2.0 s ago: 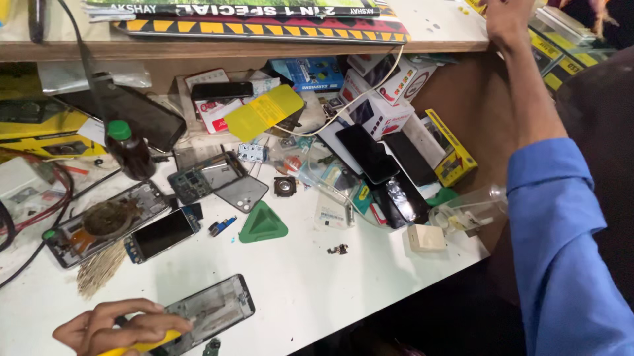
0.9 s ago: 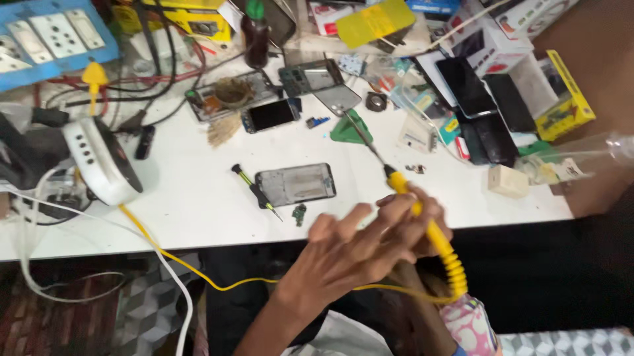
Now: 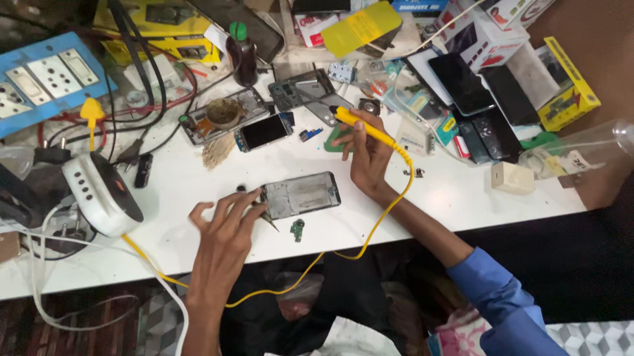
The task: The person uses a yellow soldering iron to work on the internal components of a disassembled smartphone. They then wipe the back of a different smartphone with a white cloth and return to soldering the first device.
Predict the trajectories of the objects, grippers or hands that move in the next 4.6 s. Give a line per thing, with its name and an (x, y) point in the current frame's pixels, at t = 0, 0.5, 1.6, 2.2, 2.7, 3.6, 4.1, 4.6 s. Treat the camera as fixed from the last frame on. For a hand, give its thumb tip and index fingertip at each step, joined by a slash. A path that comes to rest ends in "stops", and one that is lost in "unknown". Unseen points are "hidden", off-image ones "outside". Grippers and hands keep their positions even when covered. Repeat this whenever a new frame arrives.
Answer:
yellow soldering iron: (348, 118) (353, 110) (333, 132) (413, 189) (409, 186) (422, 176) (411, 161) (362, 129)
disassembled grey phone frame: (301, 195) (301, 195) (301, 195) (295, 188) (299, 191) (307, 176) (300, 139) (296, 126)
green and black screwdriver: (258, 206) (214, 194) (216, 158) stops
small phone display with blue edge: (265, 132) (265, 132) (265, 132) (265, 132) (265, 132) (265, 132) (266, 123) (269, 117)
left hand: (245, 228)/(259, 204) (214, 197)/(216, 177) (253, 204)/(238, 176) (276, 220)/(265, 173) (303, 259)/(296, 226) (300, 194)/(312, 191) (293, 161)/(303, 154) (286, 159)/(288, 155)
right hand: (360, 127)/(353, 113) (365, 122)/(359, 108) (338, 150)/(337, 146) (457, 180)/(434, 183) (455, 189)/(438, 188) (468, 181)/(443, 179) (442, 165)/(431, 160) (380, 129)/(376, 127)

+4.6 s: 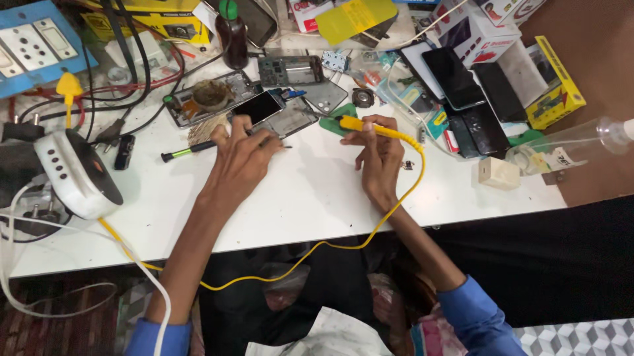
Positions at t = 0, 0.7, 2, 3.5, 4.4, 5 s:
yellow soldering iron: (352, 124) (335, 111) hidden hidden hidden hidden
dark glossy smartphone: (453, 77) (453, 77) (453, 77) (453, 77) (454, 73) (456, 63)
small phone display with blue edge: (257, 109) (257, 108) (242, 109) stops
left hand: (274, 153)/(276, 148) (253, 139)/(263, 126) (266, 169)/(257, 161) (220, 153)/(211, 140) (183, 171)/(186, 157) (176, 166)/(169, 152)
right hand: (370, 125)/(366, 122) (346, 107)/(349, 106) outside outside (452, 93)/(477, 82) (437, 108)/(488, 68)

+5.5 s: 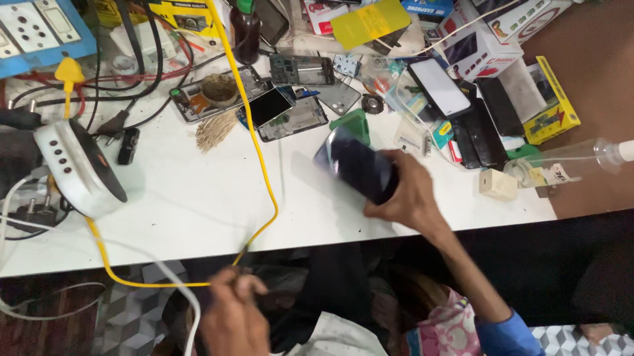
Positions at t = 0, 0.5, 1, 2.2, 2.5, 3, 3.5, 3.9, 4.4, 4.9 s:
green and black screwdriver: (241, 255) (281, 149) (231, 144) (280, 187) (282, 190) (273, 187) (268, 185) (268, 186) (272, 189) (280, 191)
dark glossy smartphone: (359, 166) (320, 194) (310, 197) stops
clear spray bottle: (569, 165) (569, 165) (569, 165) (416, 266) (411, 286) (401, 196) (387, 189) (385, 186) (457, 163) (597, 165)
left hand: (245, 275)/(239, 267) (277, 177)/(281, 170) (265, 164)/(236, 152) (290, 225)/(265, 175) (294, 226)/(266, 177) (295, 223)/(265, 175) (297, 225)/(266, 177) (295, 225)/(266, 176) (294, 228)/(265, 177) (292, 232)/(263, 177)
right hand: (368, 204)/(383, 154) (349, 224)/(324, 177) (368, 203)/(392, 145) (433, 268)/(432, 176) (425, 317)/(392, 213) (368, 207)/(343, 169) (360, 206)/(331, 177) (360, 203)/(328, 181) (458, 152)/(520, 130) (626, 132)/outside

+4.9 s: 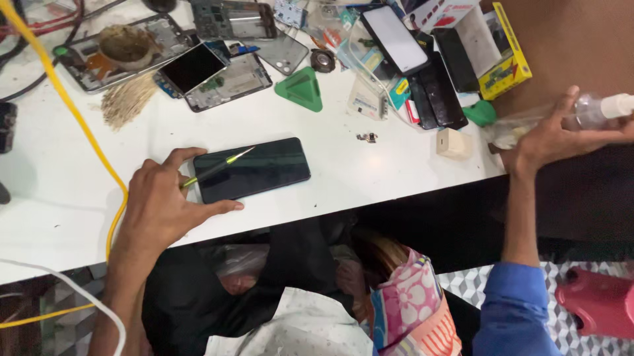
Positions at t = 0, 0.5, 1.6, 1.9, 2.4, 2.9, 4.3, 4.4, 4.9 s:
green and black screwdriver: (211, 171) (210, 168) (345, 165) (370, 124) (320, 109) stops
clear spray bottle: (557, 124) (520, 128) stops
white cloth: (395, 39) (395, 39) (395, 39) (395, 39) (395, 39) (388, 32) outside outside (435, 44)
left hand: (239, 212)/(198, 151) (235, 213)/(187, 140) (330, 196)/(312, 169) (255, 209)/(195, 134) (231, 207)/(192, 150) (227, 207)/(192, 151) stops
right hand: (576, 86)/outside (553, 111)/(571, 113) (363, 136)/(345, 151) (362, 100)/(371, 120) (379, 91)/(369, 101) (392, 43)/(409, 22) (448, 26)/(468, 13) (458, 17)/(477, 8) (432, 61)/(442, 38)

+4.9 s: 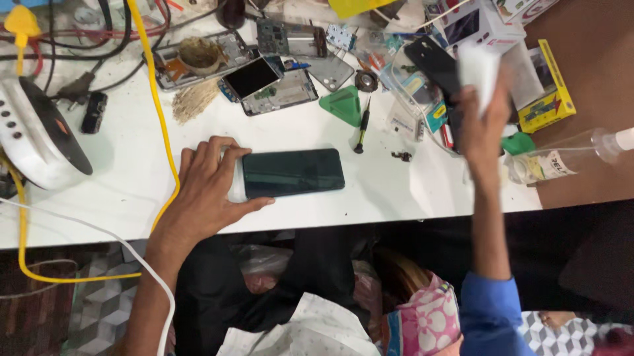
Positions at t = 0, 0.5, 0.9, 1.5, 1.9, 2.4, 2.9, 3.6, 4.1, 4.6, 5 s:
white cloth: (479, 74) (371, 179) (344, 190) (326, 172) (280, 179) (299, 171) (286, 177) (322, 172) (284, 179) (347, 170) (290, 176)
right hand: (475, 89)/(487, 69) (386, 199)/(375, 164) (354, 212)/(336, 173) (330, 202)/(311, 155) (285, 208)/(261, 162) (302, 200)/(283, 158) (298, 206)/(256, 172) (298, 195)/(296, 158) (257, 210)/(258, 165) (322, 196)/(331, 154) (281, 209)/(261, 176)

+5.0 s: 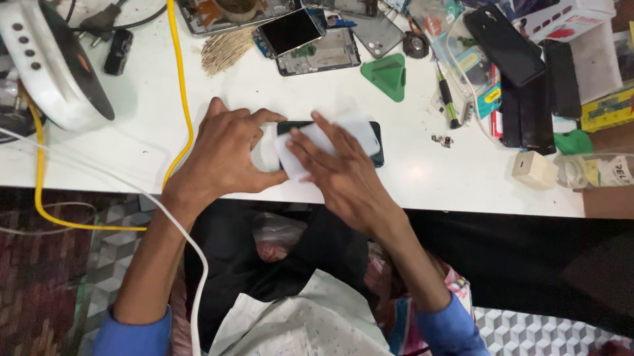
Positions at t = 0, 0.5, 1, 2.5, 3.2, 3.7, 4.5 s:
white cloth: (327, 146) (340, 162) (319, 165) (384, 152) (322, 143) (335, 149) (343, 175)
left hand: (289, 179)/(283, 124) (291, 178)/(279, 122) (279, 182)/(284, 125) (294, 189)/(282, 108) (289, 184)/(283, 121) (293, 181)/(288, 120) (290, 177)/(284, 117)
right hand: (307, 181)/(292, 143) (333, 198)/(314, 160) (293, 191)/(284, 157) (384, 165)/(388, 134) (317, 174)/(290, 143) (326, 181)/(300, 139) (339, 209)/(310, 170)

